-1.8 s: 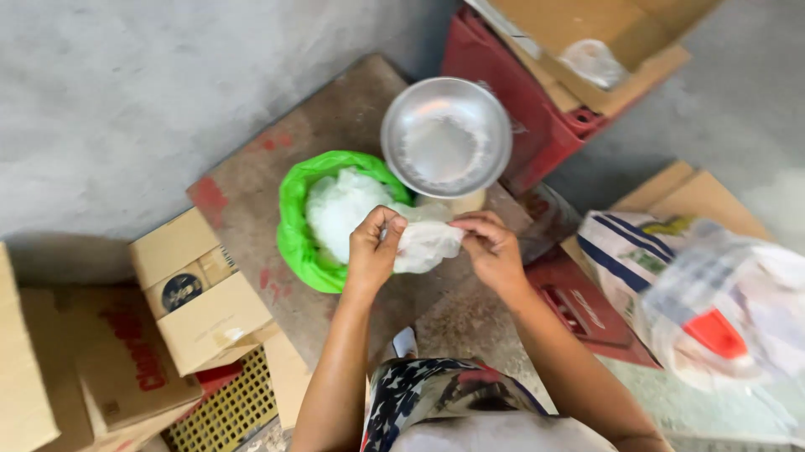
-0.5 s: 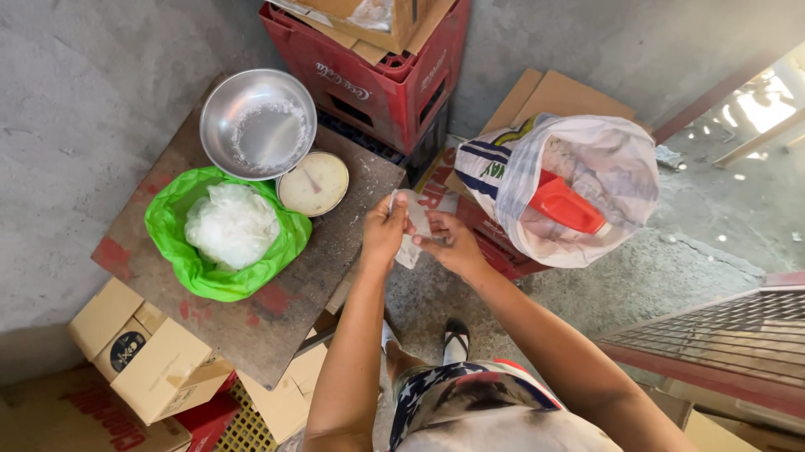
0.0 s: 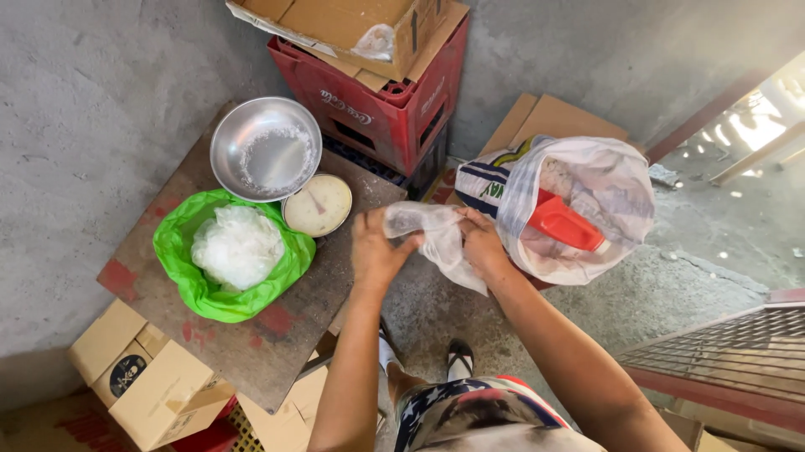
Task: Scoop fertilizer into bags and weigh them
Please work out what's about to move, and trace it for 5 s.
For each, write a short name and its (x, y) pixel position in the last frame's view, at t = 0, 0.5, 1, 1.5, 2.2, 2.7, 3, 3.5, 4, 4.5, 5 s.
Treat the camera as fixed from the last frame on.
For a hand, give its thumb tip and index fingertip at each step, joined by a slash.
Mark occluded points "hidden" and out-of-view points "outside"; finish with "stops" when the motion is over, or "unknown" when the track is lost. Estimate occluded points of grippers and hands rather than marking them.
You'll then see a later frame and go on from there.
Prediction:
thin translucent plastic bag: (435, 239) (435, 249) (431, 252) (356, 162) (277, 144) (273, 137) (281, 143) (266, 158) stops
red plastic scoop: (563, 222) (563, 222) (563, 222) (563, 222) (563, 222) (563, 222) (563, 222) (563, 222) (570, 223) (577, 186) (554, 202)
left hand: (418, 238)/(378, 214) (407, 219)/(410, 226) (389, 252)/(390, 250) (274, 189)/(275, 162) (238, 170)/(196, 130) (257, 158)/(244, 136) (267, 169)/(237, 142) (492, 207)/(470, 162) (505, 199)/(486, 173) (506, 195)/(489, 173) (518, 199)/(502, 178)
right hand: (458, 222)/(452, 216) (448, 238)/(450, 224) (461, 233)/(449, 230) (420, 106)/(419, 91) (312, 137)/(275, 103) (285, 149)/(261, 120) (299, 173)/(282, 135) (559, 207)/(564, 196) (577, 234)/(589, 234) (575, 208)/(577, 211) (562, 209)/(572, 208)

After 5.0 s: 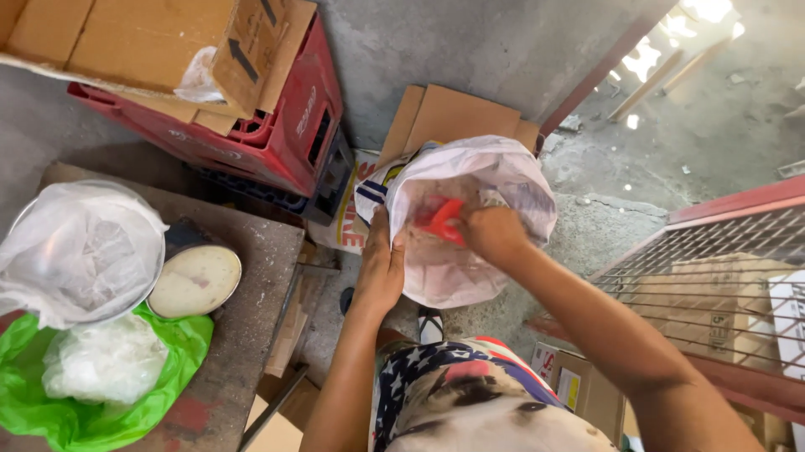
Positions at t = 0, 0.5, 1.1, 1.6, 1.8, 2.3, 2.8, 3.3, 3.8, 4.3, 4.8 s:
red plastic scoop: (444, 220) (432, 260) (439, 242) (446, 231) (462, 237) (470, 250) (456, 243) (498, 269) (226, 283) (54, 247) (77, 268)
left hand: (399, 238)/(381, 212) (421, 246)/(399, 216) (402, 242)/(374, 212) (399, 239)/(367, 210) (397, 243)/(367, 214) (405, 247)/(374, 219) (416, 256)/(387, 223) (351, 281)/(327, 248) (59, 320)/(25, 300) (50, 298)/(6, 292) (32, 328)/outside
right hand: (453, 226)/(464, 220) (437, 237)/(442, 244) (448, 246)/(461, 247) (454, 235)/(470, 235) (463, 244)/(480, 240) (475, 254)/(489, 249) (465, 248)/(480, 247) (535, 274)/(541, 264) (254, 280)/(276, 256) (67, 261)/(83, 252) (102, 269)/(136, 262)

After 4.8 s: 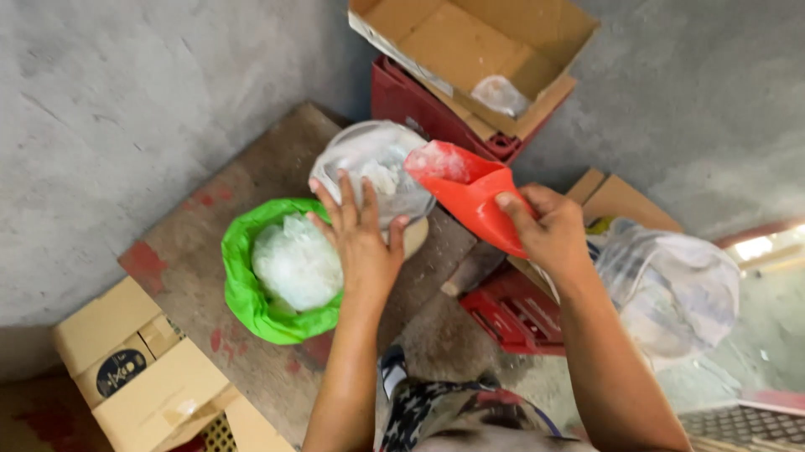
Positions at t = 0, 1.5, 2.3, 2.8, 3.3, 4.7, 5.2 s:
red plastic scoop: (468, 192) (641, 302) (658, 304) (647, 323) (654, 311) (713, 339) (613, 267)
left hand: (404, 218)/(367, 181) (629, 291)/(611, 257) (635, 292)/(616, 255) (639, 293)/(621, 256) (637, 294)/(619, 256) (650, 309)/(646, 272) (520, 277)/(516, 245)
right hand: (500, 201)/(509, 208) (649, 307)/(659, 313) (661, 310)/(674, 314) (651, 328)/(663, 330) (661, 319)/(670, 325) (751, 364)/(750, 361) (653, 288)/(659, 283)

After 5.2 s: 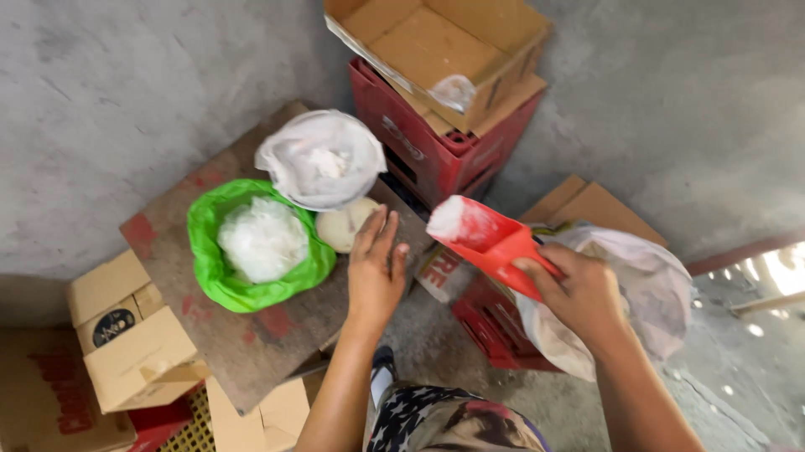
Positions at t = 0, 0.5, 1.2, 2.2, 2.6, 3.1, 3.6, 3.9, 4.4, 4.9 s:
red plastic scoop: (491, 244) (343, 147) (429, 179) (546, 312) (537, 292) (565, 283) (563, 291) (599, 296) (600, 296) (596, 319)
left hand: (402, 246)/(395, 214) (352, 214)/(339, 186) (389, 222)/(389, 198) (549, 285)/(543, 261) (546, 283)/(541, 260) (552, 283)/(545, 254) (553, 288)/(547, 259) (546, 282)/(540, 255) stops
right hand: (520, 264)/(534, 262) (357, 167)/(360, 163) (457, 190)/(465, 197) (559, 307)/(560, 310) (555, 283)/(546, 281) (573, 291)/(583, 294) (572, 297)/(580, 305) (603, 314)/(605, 315) (601, 313)/(605, 312) (599, 321)/(613, 327)

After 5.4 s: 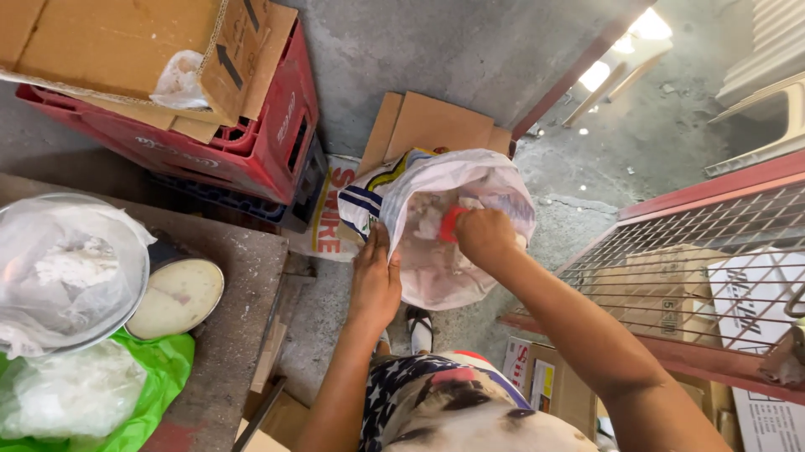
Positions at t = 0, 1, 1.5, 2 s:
red plastic scoop: (452, 223) (449, 237) (451, 233) (456, 240)
right hand: (455, 236)/(468, 230) (462, 237)/(467, 236) (458, 239)/(472, 237) (460, 252)/(475, 240)

